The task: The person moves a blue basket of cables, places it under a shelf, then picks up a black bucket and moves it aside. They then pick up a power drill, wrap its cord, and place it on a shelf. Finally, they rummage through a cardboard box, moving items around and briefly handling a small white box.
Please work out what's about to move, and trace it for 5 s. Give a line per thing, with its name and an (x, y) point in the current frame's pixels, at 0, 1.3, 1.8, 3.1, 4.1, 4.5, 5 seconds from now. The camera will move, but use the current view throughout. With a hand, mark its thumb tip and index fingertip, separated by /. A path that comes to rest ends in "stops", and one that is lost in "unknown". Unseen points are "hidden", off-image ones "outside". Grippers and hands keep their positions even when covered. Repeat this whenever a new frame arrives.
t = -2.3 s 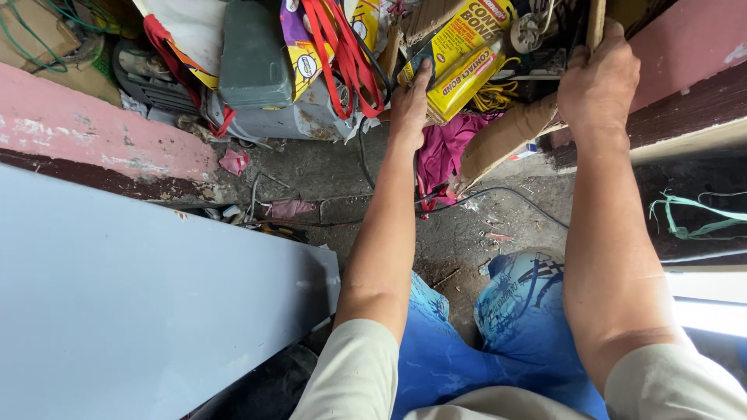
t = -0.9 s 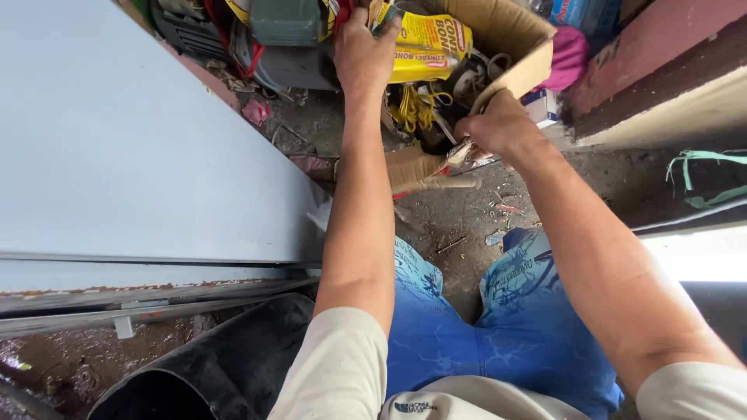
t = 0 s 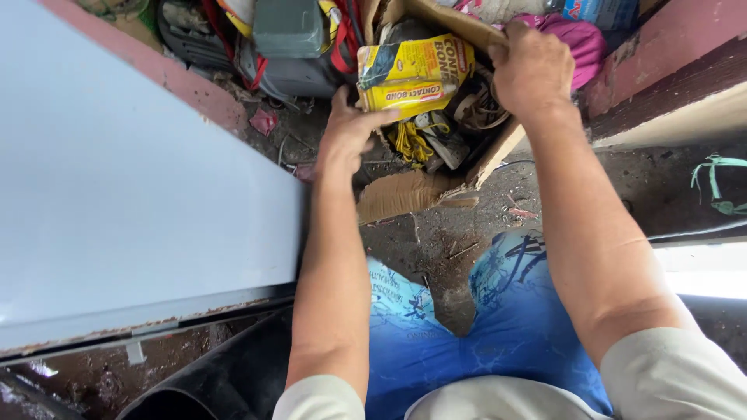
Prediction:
torn cardboard box: (438, 103) (428, 94) (431, 86) (440, 95) stops
yellow Contact Bond package: (411, 76) (411, 76) (411, 76) (413, 39) (511, 43) (483, 50) (451, 41)
bundle of yellow cord: (411, 140) (411, 140) (411, 140) (411, 140) (411, 140) (401, 101) (416, 111)
left hand: (391, 115)/(353, 92) (364, 108)/(365, 103) (375, 81)/(376, 80) (382, 34)/(381, 4) (366, 36)/(372, 30) (392, 79)/(381, 90) (455, 110)/(446, 102)
right hand: (494, 44)/(511, 40) (475, 83)/(506, 74) (497, 74)/(511, 64) (434, 93)/(459, 17) (519, 4)/(526, 5) (503, 40)/(502, 17) (468, 76)/(472, 58)

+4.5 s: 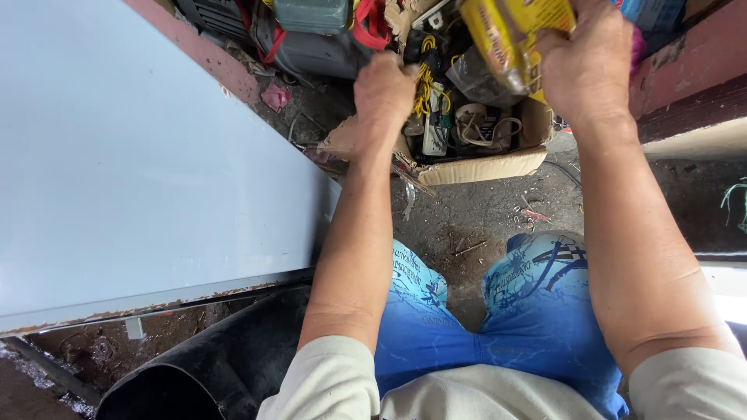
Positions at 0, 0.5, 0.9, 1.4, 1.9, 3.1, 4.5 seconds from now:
yellow Contact Bond package: (519, 41) (482, 28) (475, 43) (475, 57) (488, 46) (502, 39) (502, 43)
bundle of yellow cord: (425, 89) (439, 100) (452, 111) hidden hidden hidden hidden
left hand: (415, 64)/(401, 75) (477, 102)/(468, 93) (375, 65)/(371, 82) (392, 104)/(380, 100) (394, 124)/(390, 118) (412, 77)/(403, 48) (405, 50)/(414, 58)
right hand: (543, 32)/(545, 6) (496, 67)/(503, 49) (456, 83)/(490, 63) (436, 128)/(416, 123) (462, 127)/(455, 111) (474, 119)/(455, 112) (457, 134)/(455, 112)

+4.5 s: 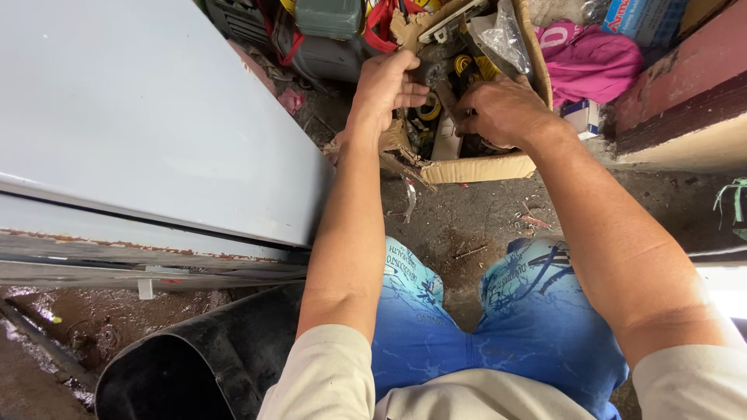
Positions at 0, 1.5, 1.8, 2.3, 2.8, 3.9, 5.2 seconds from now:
torn cardboard box: (469, 87) (469, 98) (483, 93) (446, 103) stops
yellow Contact Bond package: (497, 44) (466, 112) stops
small white and blue box: (581, 118) (581, 118) (581, 118) (581, 118) hidden (436, 43) (456, 59)
left hand: (412, 55)/(421, 64) (425, 96)/(414, 85) (424, 76)/(418, 83) (436, 99)/(418, 63) (419, 69)/(363, 54) (429, 38)/(419, 10) (470, 69)/(438, 16)
right hand: (458, 135)/(458, 116) (490, 41)/(508, 26) (548, 47)/(562, 47) (469, 93)/(477, 82) (556, 50)/(557, 64) (460, 56)/(454, 40) (474, 51)/(476, 60)

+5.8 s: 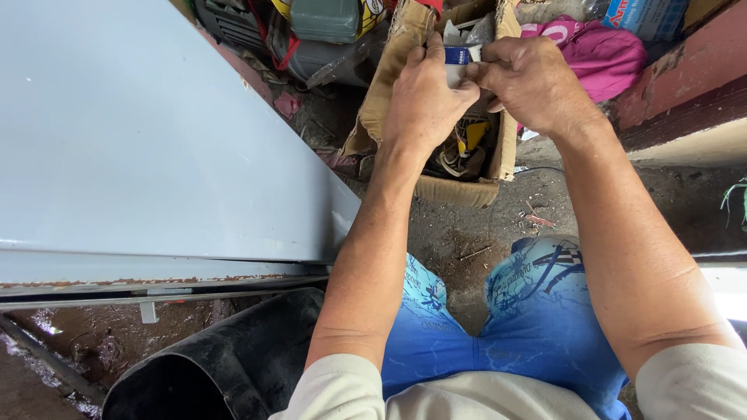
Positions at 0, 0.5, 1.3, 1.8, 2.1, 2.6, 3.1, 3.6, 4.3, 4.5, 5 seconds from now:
small white and blue box: (462, 68) (469, 71) (464, 61) (480, 64) (473, 65) (458, 81) (449, 60) (452, 59) (483, 47) (445, 68) (412, 90)
left hand: (472, 82)/(433, 29) (450, 72)/(447, 37) (436, 56)/(445, 18) (458, 64)/(458, 26) (467, 74)/(462, 30) (478, 92)/(466, 43) (458, 60)/(447, 26) (464, 63)/(456, 32) (416, 31)/(402, 6) (412, 67)/(366, 45) (406, 89)/(379, 81)
right hand: (475, 68)/(476, 75) (478, 59)/(478, 62) (484, 50)/(486, 45) (474, 60)/(487, 54) (479, 59)/(484, 45) (474, 64)/(475, 45) (479, 54)/(483, 46) (482, 56)/(486, 48) (502, 35)/(506, 29) (472, 66)/(488, 56) (426, 84)/(441, 80)

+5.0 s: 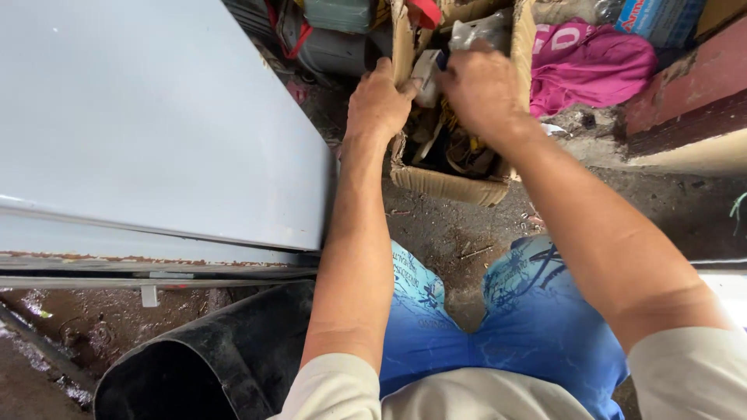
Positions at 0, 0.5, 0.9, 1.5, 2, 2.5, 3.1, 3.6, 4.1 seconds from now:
torn cardboard box: (458, 99) (458, 95) (497, 96) (482, 94) (484, 100) (520, 103) (522, 136) outside hidden
small white and blue box: (427, 77) (449, 73) stops
left hand: (416, 79)/(389, 69) (408, 78)/(398, 81) (450, 47)/(426, 74) (405, 51)/(399, 73) (393, 85)/(409, 94) (416, 92)/(430, 88) (421, 112)/(439, 103) (441, 241)/(498, 244) outside
right hand: (438, 74)/(453, 71) (513, 84)/(530, 69) (560, 65)/(571, 54) (543, 65)/(561, 56) (554, 55)/(570, 47) (596, 52)/(608, 48) (623, 81)/(647, 80) unknown

